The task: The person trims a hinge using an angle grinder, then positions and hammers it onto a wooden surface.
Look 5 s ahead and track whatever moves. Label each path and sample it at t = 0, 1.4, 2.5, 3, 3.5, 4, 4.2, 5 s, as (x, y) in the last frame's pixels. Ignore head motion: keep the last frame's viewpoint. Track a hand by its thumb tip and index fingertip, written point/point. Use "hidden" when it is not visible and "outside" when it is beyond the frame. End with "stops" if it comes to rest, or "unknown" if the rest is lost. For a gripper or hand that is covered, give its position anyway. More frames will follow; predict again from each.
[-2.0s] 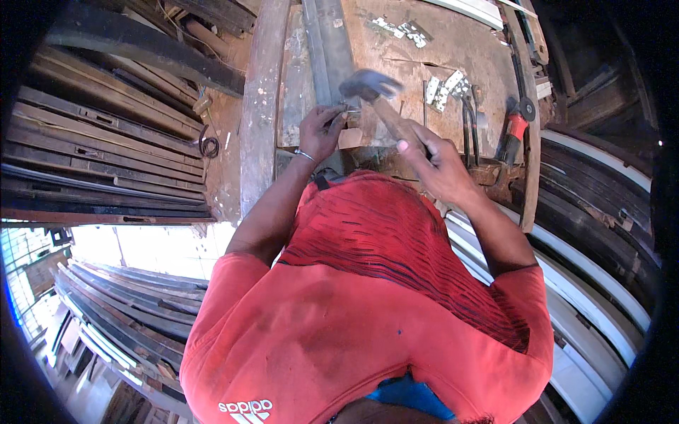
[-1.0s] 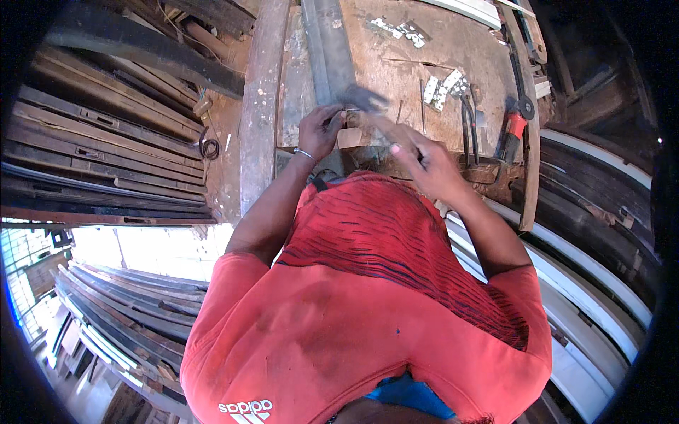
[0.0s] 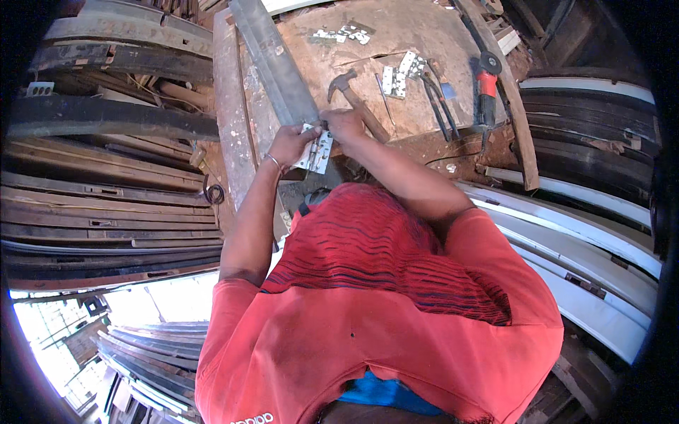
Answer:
silver metal hinge: (314, 149) (292, 100) (322, 73) (328, 41) hidden hidden hidden hidden
long dark pliers: (439, 103) (377, 136) (425, 143) (437, 133) (448, 78) stops
left hand: (320, 129)/(318, 135) (274, 87)/(286, 81) (303, 59)/(307, 56) (292, 63)/(282, 64) (269, 292)/(269, 290) (364, 307)/(364, 306) (381, 315)/(381, 313) (442, 305)/(443, 299)
right hand: (323, 112)/(327, 118) (403, 147)/(386, 131) (433, 176)/(435, 171) (447, 162)/(444, 146) (452, 96)/(454, 89) (444, 97)/(449, 76) (428, 164)/(428, 141) (387, 242)/(384, 230)

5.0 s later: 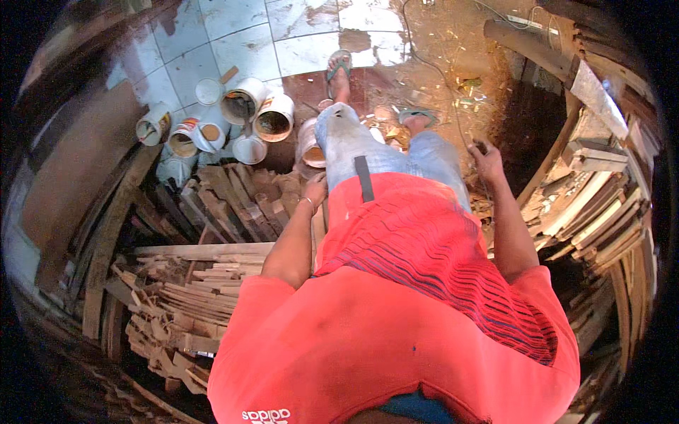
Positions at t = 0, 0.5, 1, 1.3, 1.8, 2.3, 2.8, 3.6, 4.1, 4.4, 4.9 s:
round grinding disc: hidden hidden hidden hidden hidden (343, 117) (343, 117) (340, 113) (361, 109) (429, 160) (513, 236)
left hand: (328, 178)/(327, 173) (309, 152)/(311, 150) (304, 98)/(303, 98) (307, 25)/(301, 27) outside outside outside outside outside outside (497, 40)/(487, 31)
right hand: (469, 147)/(473, 142) (461, 157)/(462, 156) (455, 171)/(454, 172) (449, 151)/(447, 151) (373, 135)/(383, 135) (249, 75)/(245, 75) (210, 65)/(197, 71) (324, 100)/(332, 106) (344, 98)/(346, 101) (414, 152)/(417, 153) (509, 236)/(505, 238)

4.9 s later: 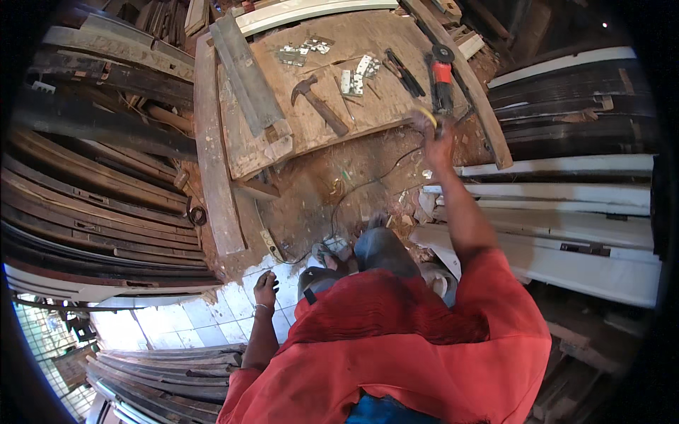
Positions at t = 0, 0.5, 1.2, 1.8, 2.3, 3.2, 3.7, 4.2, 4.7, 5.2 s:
claw hammer with wooden handle: (319, 105) (319, 105) (319, 105) (319, 105) (319, 105) (319, 105) (319, 105) (319, 105) (320, 107) (320, 89)
silver metal hinge: (352, 83) (352, 83) (352, 83) (352, 83) (345, 70) (284, 140) (283, 137) (275, 135) stops
round grinding disc: (422, 119) (393, 35) (386, 35) stops
long thin metal punch: (343, 96) (343, 96) (343, 96) (343, 96) (343, 96) (343, 96) (347, 97) (256, 110) (239, 118) (235, 116)
left hand: (272, 275)/(272, 273) (296, 286)/(296, 287) (271, 178)/(270, 180) (254, 160)/(255, 158) (246, 159)/(250, 158) (275, 145)/(269, 147) (268, 142)/(266, 143) (259, 114)/(265, 116) (242, 119)/(239, 118) (245, 114)/(239, 116)
right hand: (426, 122)/(434, 118) (395, 44)/(403, 37) (347, 93)/(363, 94) (349, 93)/(376, 85) (347, 73)/(353, 76) (351, 101)/(358, 101) (343, 103)/(353, 102) (271, 118)/(274, 114) (332, 128)/(339, 113) (328, 111)/(335, 110)

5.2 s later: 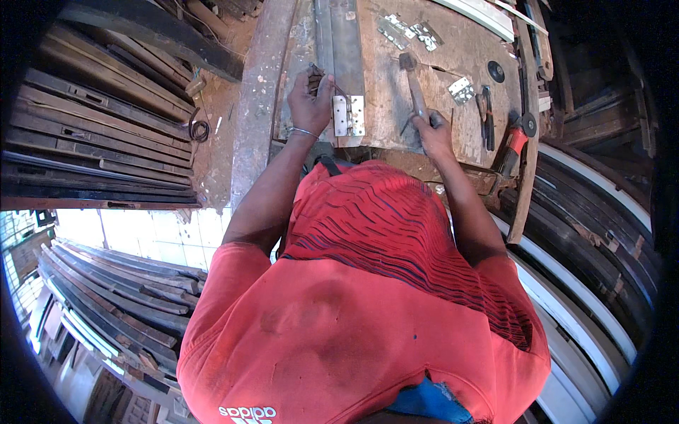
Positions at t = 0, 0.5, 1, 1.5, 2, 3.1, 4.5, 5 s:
claw hammer with wooden handle: (416, 91) (439, 91) (444, 94) (406, 95) (425, 62) (423, 71) (423, 105) (423, 105)
long thin metal punch: (324, 81) (329, 84) (334, 84) (344, 85) (343, 86) (342, 93) (304, 81) (319, 92)
left hand: (329, 78)/(319, 74) (336, 81)/(325, 77) (341, 84)/(332, 78) (349, 87)/(348, 80) (350, 88)/(348, 82) (348, 91)/(347, 85) (312, 91)/(313, 88) (317, 119)/(311, 121)
right hand: (412, 118)/(417, 118) (426, 127)/(430, 121) (429, 130)/(431, 125) (417, 125)/(418, 102) (427, 118)/(421, 96) (424, 109)/(419, 107) (494, 125)/(495, 127) (432, 112)/(443, 109)

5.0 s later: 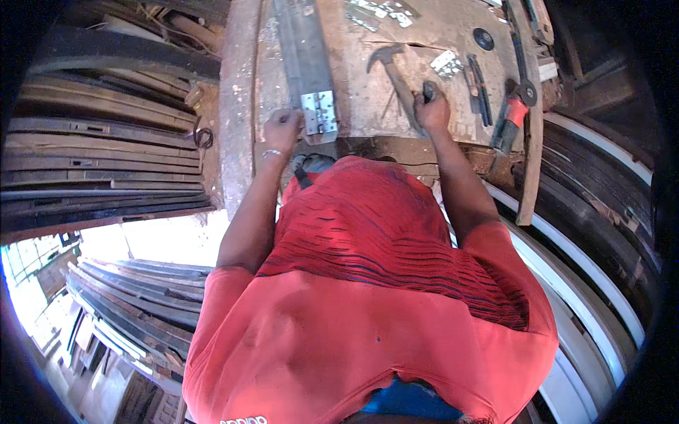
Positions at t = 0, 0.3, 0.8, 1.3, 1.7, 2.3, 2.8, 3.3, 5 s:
claw hammer with wooden handle: (400, 87) (394, 74) (363, 80) (379, 83) (386, 89) (345, 90) (344, 85) (376, 82) (353, 135)
long thin metal punch: (287, 93) (298, 97) (276, 90) (304, 94) (310, 101) (289, 96) (291, 98) (313, 103) hidden
left hand: (293, 118)/(289, 121) (312, 116)/(299, 120) (295, 102)/(289, 110) (307, 104)/(304, 94) (310, 107)/(309, 97) (294, 101)/(294, 93) (297, 105)/(296, 96) (315, 112)/(313, 102) (318, 120)/(317, 108)
right hand: (414, 91)/(427, 85) (396, 92)/(410, 83) (361, 103)/(365, 102) (371, 117)/(375, 108) (379, 125)/(382, 116) (332, 107)/(340, 100) (335, 108)/(339, 100) (359, 109)/(364, 102) (370, 163)/(375, 129)

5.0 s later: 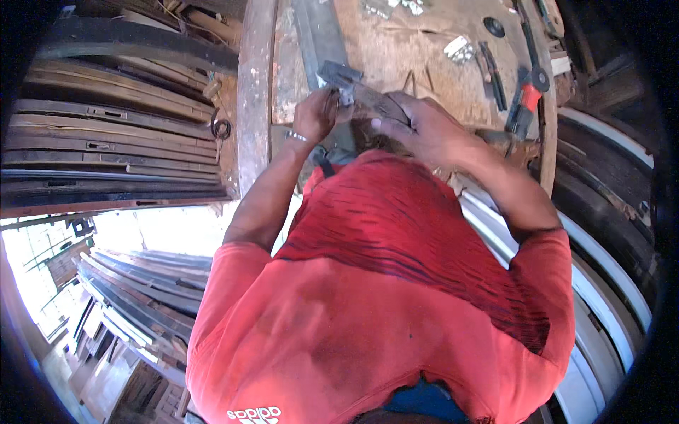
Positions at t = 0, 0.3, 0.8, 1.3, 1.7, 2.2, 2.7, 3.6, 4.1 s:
claw hammer with wooden handle: (369, 98) (399, 72) (367, 101) (431, 81) (431, 81) (431, 81) (431, 81) (431, 81) (425, 75)
silver metal hinge: (344, 94) (344, 94) (344, 94) (334, 87) (328, 87) (327, 58) (331, 22) (329, 84) (323, 89)
long thin metal punch: hidden (335, 90) (331, 81) (326, 71) (340, 57) (358, 39) hidden hidden (457, 84)
left hand: (335, 99)/(335, 87) (336, 98)/(336, 86) (330, 95)/(328, 85) (330, 87)/(327, 76) (327, 100)/(316, 100) (324, 66)/(330, 65) (326, 33)/(337, 28) (319, 98)/(316, 82) (315, 98)/(314, 86)
right hand: (385, 124)/(390, 96) (391, 117)/(384, 89) (377, 123)/(381, 105) (369, 86)/(381, 65) (329, 84)/(337, 84) (338, 52)/(340, 58) (379, 30)/(371, 30) (505, 79)/(510, 84) (421, 90)/(427, 90)

